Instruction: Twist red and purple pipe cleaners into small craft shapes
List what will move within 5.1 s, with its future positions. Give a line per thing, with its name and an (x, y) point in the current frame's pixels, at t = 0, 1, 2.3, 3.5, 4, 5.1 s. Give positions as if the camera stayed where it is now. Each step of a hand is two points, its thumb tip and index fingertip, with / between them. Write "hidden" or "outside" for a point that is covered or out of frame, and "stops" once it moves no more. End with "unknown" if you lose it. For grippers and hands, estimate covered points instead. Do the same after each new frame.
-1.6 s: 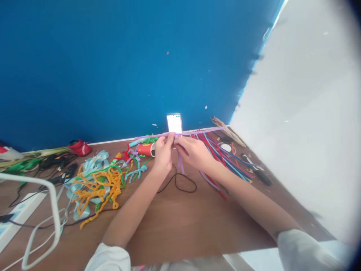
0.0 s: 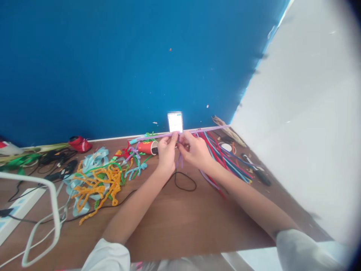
purple pipe cleaner bundle: (179, 134) (180, 133) (179, 135) (186, 129) (195, 117) (179, 133)
left hand: (179, 132)/(180, 134) (184, 136)/(183, 131) (180, 134)/(183, 135) (180, 133)/(182, 136) (173, 131)/(175, 129) (186, 136)/(185, 134)
right hand: (180, 145)/(180, 143) (186, 141)/(180, 139) (184, 143)/(178, 140) (192, 133)/(189, 120) (201, 125)/(196, 116) (194, 137)/(183, 136)

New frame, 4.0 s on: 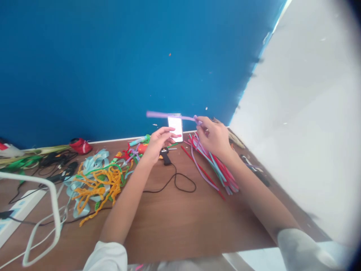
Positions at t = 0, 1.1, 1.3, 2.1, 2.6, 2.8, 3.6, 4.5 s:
purple pipe cleaner bundle: (194, 119) (179, 135) (180, 135) (182, 135) (182, 136) (182, 137) (176, 133) (181, 133)
left hand: (173, 133)/(175, 130) (186, 137)/(185, 136) (182, 134)/(183, 137) (184, 136)/(184, 135) (185, 138)/(185, 137) (184, 139)/(184, 137) (176, 131)/(174, 130) (182, 135)/(182, 133)
right hand: (200, 127)/(195, 118) (193, 138)/(183, 137) (191, 138)/(183, 139) (193, 134)/(187, 137) (194, 134)/(189, 137) (195, 133)/(189, 136) (185, 141)/(175, 137) (183, 142)/(181, 142)

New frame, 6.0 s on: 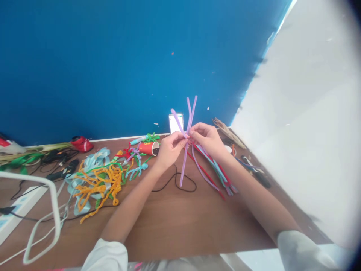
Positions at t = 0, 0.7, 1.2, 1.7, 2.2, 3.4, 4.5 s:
right hand: (189, 131)/(191, 135) (193, 130)/(195, 132) (189, 133)/(186, 137) (187, 138)/(187, 143) (187, 138)/(186, 143) (187, 140)/(185, 143) (192, 132)/(195, 136)

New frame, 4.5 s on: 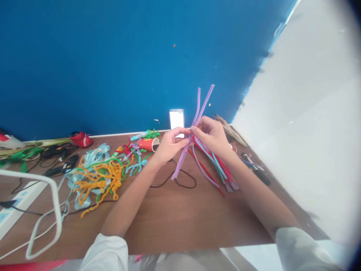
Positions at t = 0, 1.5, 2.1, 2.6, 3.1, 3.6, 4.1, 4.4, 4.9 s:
purple pipe cleaner bundle: (191, 135) (193, 131) (190, 133) (187, 134) (185, 135) (186, 138) (183, 138) (182, 137) (180, 136)
left hand: (192, 140)/(191, 133) (196, 142)/(190, 140) (195, 141)/(191, 138) (191, 138)/(188, 133) (189, 134)/(187, 132) (189, 139)/(188, 139) (188, 136)/(187, 137) (185, 137)/(185, 138) (181, 139)/(183, 138)
right hand: (193, 128)/(196, 132) (194, 126)/(196, 131) (193, 129)/(193, 124) (192, 131)/(185, 132) (186, 141)/(185, 136) (187, 143)/(188, 142) (185, 143)/(187, 142) (185, 141)/(186, 141) (187, 141)/(186, 145)

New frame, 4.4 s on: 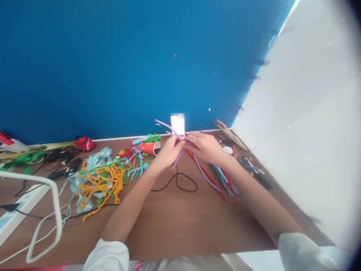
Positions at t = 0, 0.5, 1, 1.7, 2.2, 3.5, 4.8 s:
purple pipe cleaner bundle: (183, 142) (182, 140) (182, 131) (186, 137) (186, 140) (183, 127) (185, 123)
left hand: (186, 141)/(186, 142) (182, 143)/(184, 142) (188, 136)/(186, 135) (191, 141)/(192, 141) (191, 139)/(187, 139) (188, 126)/(185, 125) (189, 125)/(188, 126)
right hand: (186, 145)/(187, 145) (187, 145)/(187, 148) (190, 135)/(186, 139) (195, 143)/(190, 145) (192, 143)/(188, 141) (188, 129)/(185, 128) (186, 123)/(188, 127)

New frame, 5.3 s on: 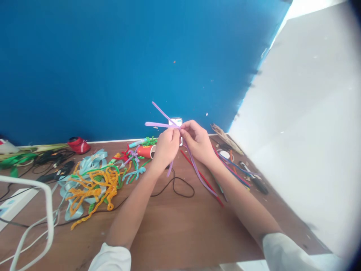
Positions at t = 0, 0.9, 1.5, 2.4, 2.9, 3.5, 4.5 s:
purple pipe cleaner bundle: (179, 128) (178, 126) (187, 132) (185, 129) stops
left hand: (178, 129)/(181, 138) (181, 123)/(178, 138) (190, 131)/(192, 143) (187, 130)/(190, 132) (184, 131)/(184, 133) (186, 131)/(183, 130) (188, 133)/(187, 135)
right hand: (181, 131)/(180, 132) (180, 133)/(179, 131) (192, 123)/(184, 125) (195, 120)/(193, 128) (185, 126)/(189, 138) (183, 129)/(181, 132) (186, 130)/(184, 129)

